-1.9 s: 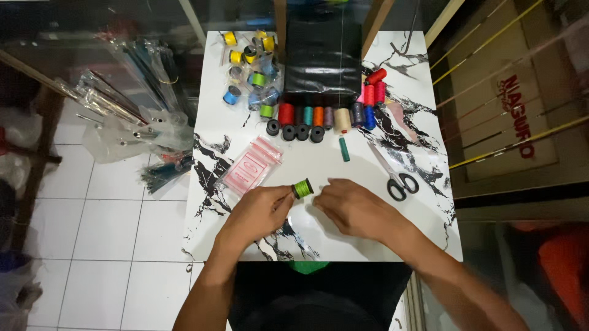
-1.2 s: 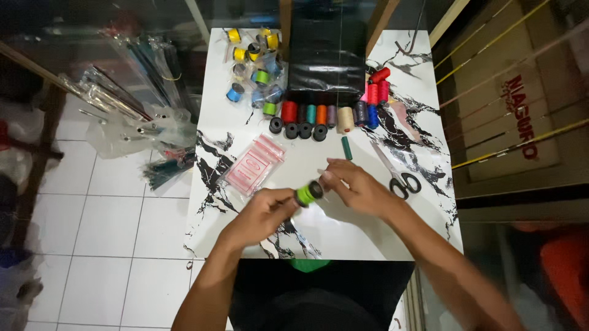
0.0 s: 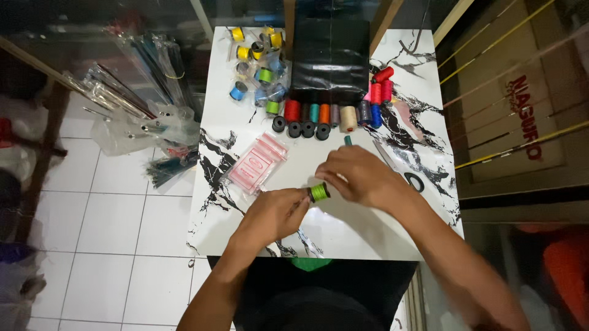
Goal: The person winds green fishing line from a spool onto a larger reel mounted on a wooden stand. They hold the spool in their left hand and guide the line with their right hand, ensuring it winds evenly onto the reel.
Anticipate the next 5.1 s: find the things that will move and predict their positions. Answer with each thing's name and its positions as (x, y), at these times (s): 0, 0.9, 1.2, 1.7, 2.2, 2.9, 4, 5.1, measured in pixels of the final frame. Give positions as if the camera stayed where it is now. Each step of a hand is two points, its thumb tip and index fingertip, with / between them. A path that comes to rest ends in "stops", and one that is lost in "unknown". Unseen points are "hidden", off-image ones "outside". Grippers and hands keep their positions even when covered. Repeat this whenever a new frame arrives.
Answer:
small black spool of green line: (318, 192) (308, 188) (318, 201) (306, 197) (304, 186) (303, 193) (315, 203) (327, 202)
left hand: (306, 201)/(308, 203) (295, 196)/(303, 198) (305, 208)/(309, 209) (294, 206)/(299, 209) (292, 195)/(299, 191) (291, 201)/(298, 199) (307, 211)/(314, 223) (319, 207)/(307, 218)
right hand: (322, 176)/(321, 179) (326, 201)/(324, 199) (321, 192)/(321, 198) (319, 208)/(323, 212) (318, 214)/(321, 218) (315, 217)/(325, 218) (318, 195)/(319, 201) (331, 189)/(330, 198)

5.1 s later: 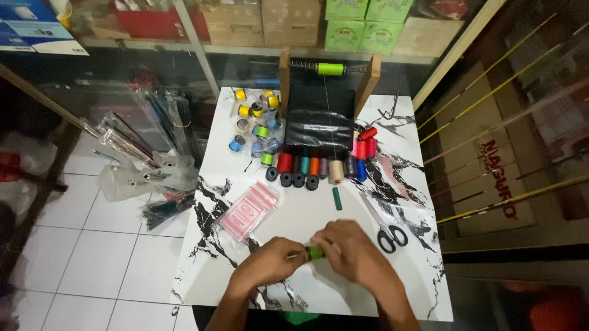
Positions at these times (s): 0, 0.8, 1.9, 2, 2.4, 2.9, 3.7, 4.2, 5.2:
small black spool of green line: (315, 252) (314, 240) (322, 253) (316, 244) (300, 225) (304, 231) (299, 231) (305, 239) (300, 232)
left hand: (306, 257)/(294, 268) (300, 246)/(295, 260) (304, 256)/(312, 254) (300, 244)/(310, 243) (281, 236)/(293, 229) (288, 243)/(301, 232) (284, 241)/(296, 237) (287, 246)/(300, 240) (286, 237)/(287, 247)
right hand: (317, 240)/(316, 248) (319, 221)/(315, 224) (314, 210)/(308, 214) (299, 239)/(302, 223) (298, 240)/(295, 244) (317, 239)/(311, 235) (303, 254)/(304, 258) (313, 237)/(308, 244) (304, 262)/(300, 260)

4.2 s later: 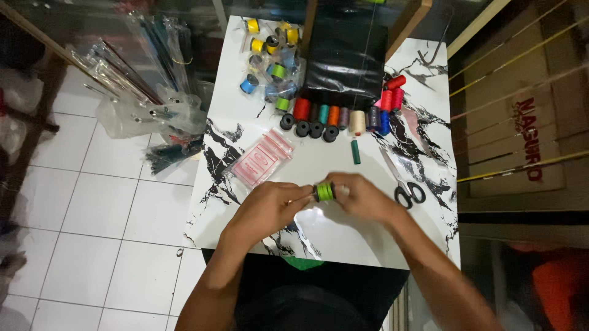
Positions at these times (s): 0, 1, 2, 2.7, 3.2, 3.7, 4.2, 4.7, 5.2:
small black spool of green line: (324, 192) (319, 185) (326, 194) (324, 194) (328, 197) (316, 191) (318, 193) (320, 190) (333, 204)
left hand: (305, 198)/(319, 193) (304, 189)/(304, 200) (311, 200)/(322, 195) (307, 203)/(320, 196) (312, 202)/(325, 196) (301, 196)/(313, 192) (302, 199)/(316, 193) (307, 196)/(317, 190) (316, 210)/(331, 203)
right hand: (330, 191)/(325, 197) (322, 215)/(317, 213) (329, 179)/(328, 183) (332, 186)/(321, 184) (334, 180)/(328, 184) (329, 213)/(327, 217) (331, 196)/(323, 196) (337, 208)/(334, 217) (336, 176)/(333, 182)

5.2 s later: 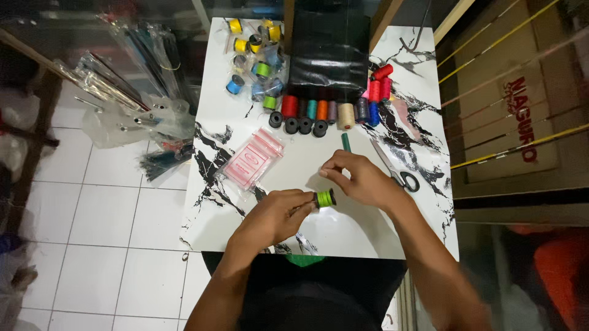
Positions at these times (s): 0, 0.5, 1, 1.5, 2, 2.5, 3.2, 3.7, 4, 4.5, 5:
small black spool of green line: (325, 199) (312, 186) (318, 189) (324, 199) (313, 188) (312, 182) (311, 187) (325, 197) (313, 185) (320, 188) (308, 180)
left hand: (308, 205)/(323, 198) (299, 194)/(311, 191) (303, 197)/(315, 193) (307, 203)/(313, 207) (295, 194)/(306, 198) (296, 190)/(307, 187) (292, 194)/(302, 196) (305, 201)/(311, 206) (294, 192)/(305, 197) (300, 195)/(306, 200) (296, 185)/(298, 191)
right hand: (326, 171)/(324, 177) (324, 193)/(319, 195) (327, 195)/(322, 199) (329, 179)/(327, 182) (323, 198)/(327, 202) (320, 198)/(315, 202) (317, 205)/(321, 210) (327, 178)/(324, 181) (327, 183)/(319, 187) (322, 175)/(319, 176) (316, 208)/(315, 208)

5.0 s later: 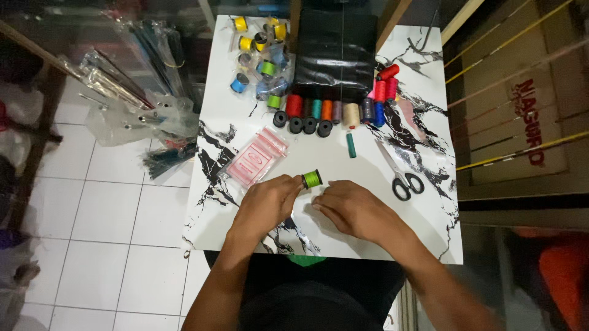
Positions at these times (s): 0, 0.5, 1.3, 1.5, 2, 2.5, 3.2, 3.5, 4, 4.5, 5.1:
small black spool of green line: (311, 179) (310, 182) (317, 209) (317, 204) (320, 209) (304, 188) (301, 189) (319, 218) (317, 206) (313, 200) (304, 191)
left hand: (298, 184)/(300, 191) (296, 194)/(308, 183) (303, 217)/(315, 210) (304, 212)/(314, 204) (304, 217)/(314, 213) (294, 197)/(306, 191) (288, 199)/(298, 188) (304, 224)/(314, 222) (303, 212)/(315, 207) (300, 206)/(312, 204) (291, 197)/(303, 193)
right hand: (318, 208)/(318, 208) (319, 201)/(312, 199) (322, 204)/(321, 209) (324, 198)/(317, 195) (325, 195)/(322, 198) (314, 211)/(309, 208) (316, 219)/(311, 219) (326, 187)/(316, 184) (325, 205)/(322, 206) (323, 222)/(324, 222) (322, 215)/(321, 213)

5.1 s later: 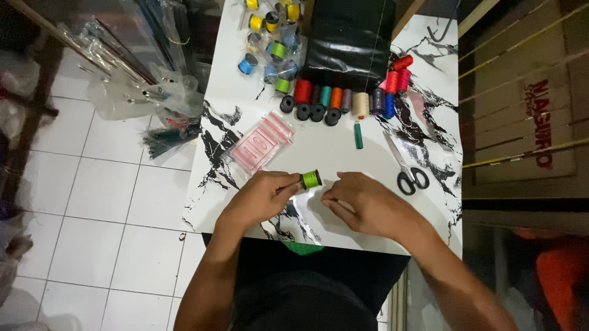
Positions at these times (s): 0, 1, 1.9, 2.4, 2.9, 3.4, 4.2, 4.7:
small black spool of green line: (310, 179) (320, 177) (329, 197) (333, 214) (317, 183) (317, 192) (312, 177) (321, 205)
left hand: (296, 185)/(309, 181) (308, 183)/(320, 179) (313, 206)/(317, 216) (319, 217)/(325, 224) (307, 193)/(313, 202) (308, 204)/(310, 212) (301, 188)/(311, 195) (308, 209)/(320, 215)
right hand: (327, 204)/(327, 203) (333, 184)/(335, 188) (336, 159)/(346, 176) (331, 179)/(348, 196) (321, 198)/(335, 208) (327, 173)/(338, 194) (330, 179)/(330, 179) (334, 171)/(331, 170)

